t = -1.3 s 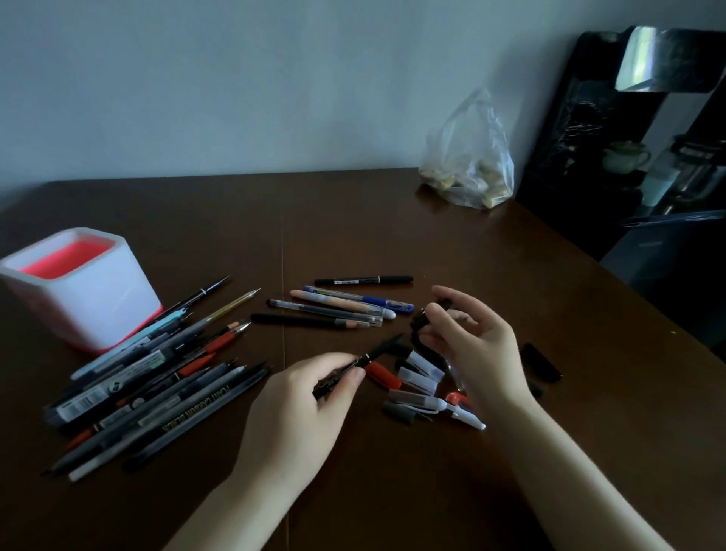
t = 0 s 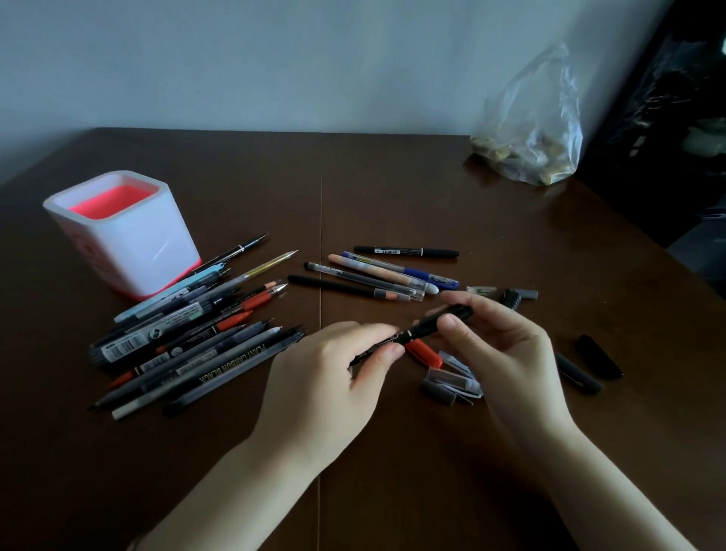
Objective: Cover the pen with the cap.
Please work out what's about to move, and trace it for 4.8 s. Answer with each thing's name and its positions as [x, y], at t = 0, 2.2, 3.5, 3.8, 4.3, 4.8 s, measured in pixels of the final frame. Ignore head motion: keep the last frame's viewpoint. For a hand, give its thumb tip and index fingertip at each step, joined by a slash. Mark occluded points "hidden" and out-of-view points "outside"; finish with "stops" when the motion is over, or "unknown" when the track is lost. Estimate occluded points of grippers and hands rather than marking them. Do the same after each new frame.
black twin-tip marker: [391, 343] [387, 266] stops
black marker cap: [445, 318] [427, 277] stops
dark blue gel pen: [204, 356] [348, 345] [332, 341] [329, 347] [395, 260] [379, 277]
frosted pen cap: hidden hidden [389, 302] [383, 311] [467, 274] [430, 279]
clear gel pen: [233, 364] hidden hidden hidden hidden [278, 363]
white pen: [193, 375] [201, 401] [183, 371] stops
left hand: [402, 338]/[406, 320] [358, 376]/[356, 349] [342, 344]/[348, 327] [342, 345]/[346, 337] [305, 337]/[283, 293] [291, 358]/[290, 337]
right hand: [445, 327]/[435, 295] [452, 326]/[455, 312] [390, 304]/[392, 290] [385, 317]/[389, 301] [439, 268]/[448, 260] [438, 270]/[434, 259]

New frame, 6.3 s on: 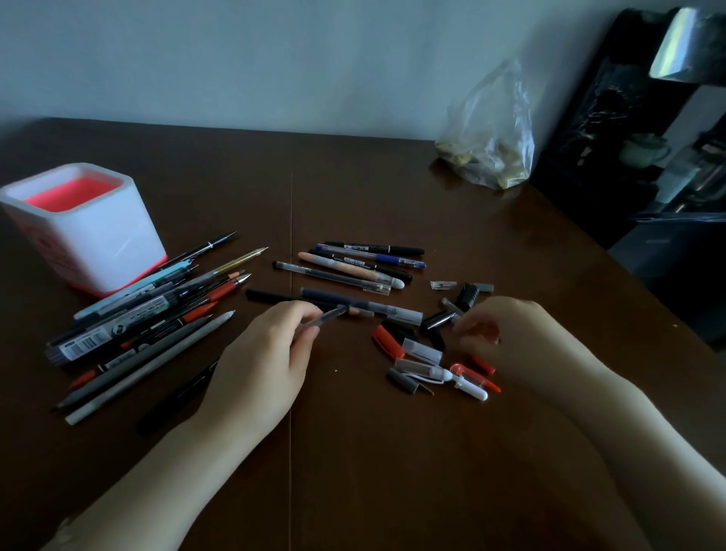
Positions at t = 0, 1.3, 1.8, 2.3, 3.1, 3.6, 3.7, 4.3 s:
clear gel pen: [312, 325] [319, 320] [318, 321] [315, 324] [312, 295] [321, 297] stops
clear pen cap: [444, 285] [363, 289] [357, 295] [343, 306] [360, 313] [368, 316] stops
black pen with gold lettering: [181, 398] [181, 398] [181, 398] [181, 398] [232, 338] [296, 321] stops
left hand: [319, 332]/[328, 308] [328, 330]/[334, 312] [327, 326]/[334, 310] [322, 326]/[331, 307] [229, 335]/[224, 319] [311, 319]/[319, 295] [313, 322]/[323, 298] [307, 322]/[317, 300]
right hand: [459, 331]/[443, 327] [378, 288]/[372, 271] [370, 294]/[364, 274] [367, 310]/[359, 293] [341, 298]/[337, 291] [460, 303]/[446, 300] [457, 329]/[444, 320] [405, 314]/[397, 309]

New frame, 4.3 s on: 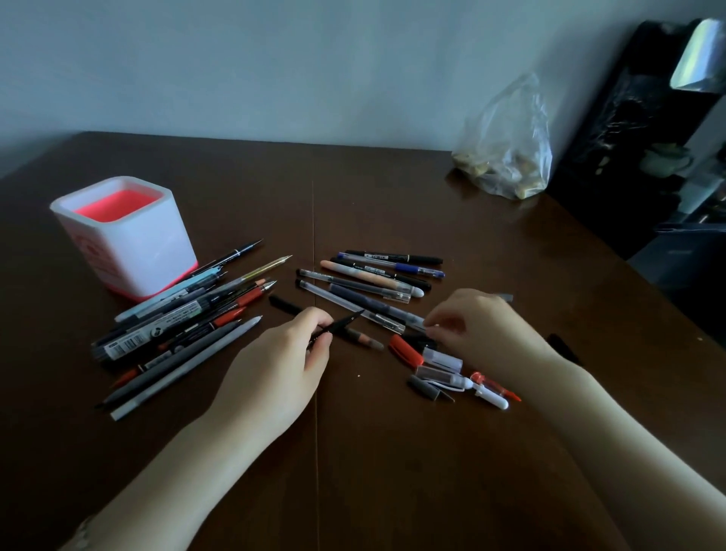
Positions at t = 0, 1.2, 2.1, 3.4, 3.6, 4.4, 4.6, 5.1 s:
black pen with gold lettering: [326, 329] [338, 321] [345, 332] [369, 295] stops
slim black pen cap: [422, 340] [398, 301] [383, 324] [415, 315] stops
white pen: [187, 368] [187, 368] [187, 368] [248, 327] [305, 309] [329, 324] [323, 320] [323, 327]
white pen cap: [491, 396] [491, 396] [491, 396] [491, 396] [491, 396] [392, 284] [385, 298] [376, 313]
left hand: [332, 329]/[341, 307] [338, 326]/[349, 307] [337, 334]/[346, 315] [235, 334]/[217, 319] [311, 305]/[308, 299] [343, 331]/[344, 316] [338, 328]/[339, 314] [346, 332]/[344, 322]
right hand: [426, 323]/[418, 317] [391, 306]/[380, 287] [378, 327]/[364, 315] [424, 278]/[420, 266] [473, 311]/[465, 305] [408, 276]/[396, 274] [386, 290]/[369, 288] [380, 309]/[364, 302]

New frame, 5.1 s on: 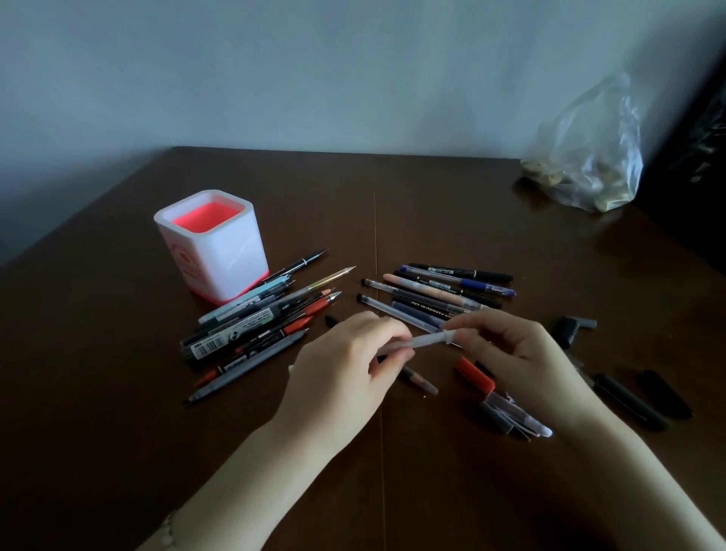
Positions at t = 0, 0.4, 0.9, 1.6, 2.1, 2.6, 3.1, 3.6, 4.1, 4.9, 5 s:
white pen: [397, 347] [411, 357] [423, 294] [422, 304] stops
white pen cap: [454, 336] [444, 354] [478, 304] [474, 323] stops
gray twin-tip marker: [247, 367] [247, 367] [310, 365] [424, 362] [418, 396] [410, 388] [388, 349] [419, 369] [421, 365] [416, 359] [415, 360]
gray cap with clip: [497, 418] [497, 418] [497, 418] [497, 418] [497, 418] [500, 418] [491, 327] [460, 318] [455, 328] [450, 332] [446, 335]
left hand: [417, 352]/[414, 340] [419, 361]/[419, 351] [289, 338]/[279, 320] [423, 349]/[433, 342] [426, 381]/[447, 354] [423, 364]/[429, 341] [395, 326]/[407, 312] [428, 369]/[448, 360] [429, 371]/[448, 357] [428, 362]/[447, 366] [426, 364]/[446, 360]
right hand: [453, 330]/[437, 322] [436, 354]/[421, 344] [477, 296]/[472, 284] [555, 396]/[535, 376] [539, 387]/[528, 371] [481, 413]/[472, 378] [490, 319]/[486, 290] [475, 303]/[475, 291] [465, 316]/[460, 299] [467, 330]/[455, 306] [465, 330]/[453, 307]

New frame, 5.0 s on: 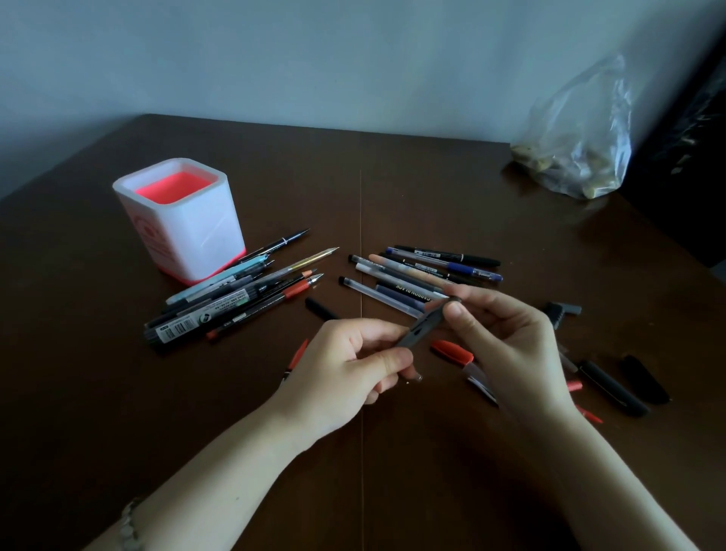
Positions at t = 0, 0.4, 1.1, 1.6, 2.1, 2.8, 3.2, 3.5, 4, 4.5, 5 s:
gray twin-tip marker: [399, 345] [391, 345] [358, 305] [348, 289] [351, 289] [380, 297] [438, 256] [461, 233] stops
gray cap with clip: [432, 319] [378, 278] [297, 291] [279, 284] [280, 283] [333, 280] [408, 244] [427, 221] stops
small gray cap: [569, 309] [569, 309] [504, 257] [437, 291] [431, 298] [428, 313] [458, 286] [476, 269] [501, 247] stops
red and black twin-tip marker: [294, 362] hidden hidden hidden hidden hidden [271, 419] [305, 385] [368, 320] [375, 327] [388, 341]
large red marker cap: [453, 352] [453, 352] [453, 352] [453, 352] [453, 352] [453, 352] [453, 352] [453, 352] [452, 309] [446, 311] [416, 340]
left hand: [410, 349]/[431, 346] [400, 323]/[404, 315] [360, 287]/[366, 289] [341, 272]/[347, 272] [346, 272]/[349, 276] [394, 303]/[390, 305] [318, 362]/[279, 350] unknown
right hand: [452, 314]/[441, 290] [479, 292]/[467, 271] [496, 257]/[494, 235] [447, 294]/[440, 282] [446, 308]/[434, 289] [422, 314]/[408, 303] [467, 261]/[459, 253] [487, 287]/[475, 273] [444, 312]/[444, 299] [457, 304]/[442, 293] [422, 337]/[410, 321]

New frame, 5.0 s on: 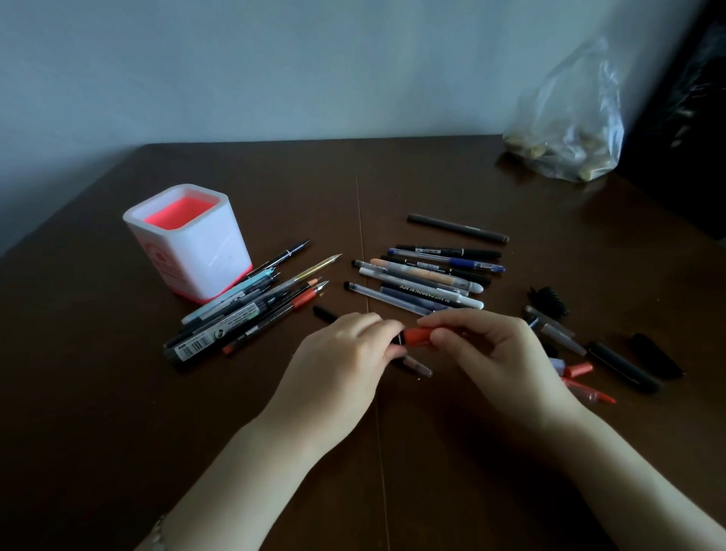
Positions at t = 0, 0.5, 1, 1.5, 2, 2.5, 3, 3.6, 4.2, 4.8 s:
red and black twin-tip marker: [395, 339] [398, 337] [376, 308] [359, 309] [340, 298] [354, 302] [363, 305] [361, 304] [437, 263] [447, 265]
large red marker cap: [423, 336] [427, 335] [390, 274] [306, 274] [281, 274] [294, 279] [303, 285] [311, 280] [395, 255] [410, 257]
small red marker cap: [579, 369] [579, 369] [580, 370] [515, 305] [414, 322] [417, 323] [426, 325] [418, 332] [487, 271] [498, 275]
red gel pen: [277, 316] [277, 316] [277, 316] [277, 316] [277, 316] [277, 316] [277, 316] [277, 316] [280, 309] [361, 306]
left hand: [408, 345]/[405, 337] [413, 342]/[412, 330] [392, 297]/[395, 293] [344, 279]/[344, 281] [324, 273]/[324, 269] [337, 278]/[339, 271] [359, 290]/[353, 283] [367, 289]/[357, 286] [289, 302]/[280, 282] [361, 304]/[359, 303]
right hand: [428, 332]/[414, 318] [429, 333]/[412, 309] [577, 348]/[550, 332] [510, 309]/[493, 294] [416, 325]/[407, 306] [416, 325]/[407, 304] [421, 330]/[411, 314] [415, 343]/[400, 311] [473, 266]/[469, 266] [550, 379]/[547, 362]

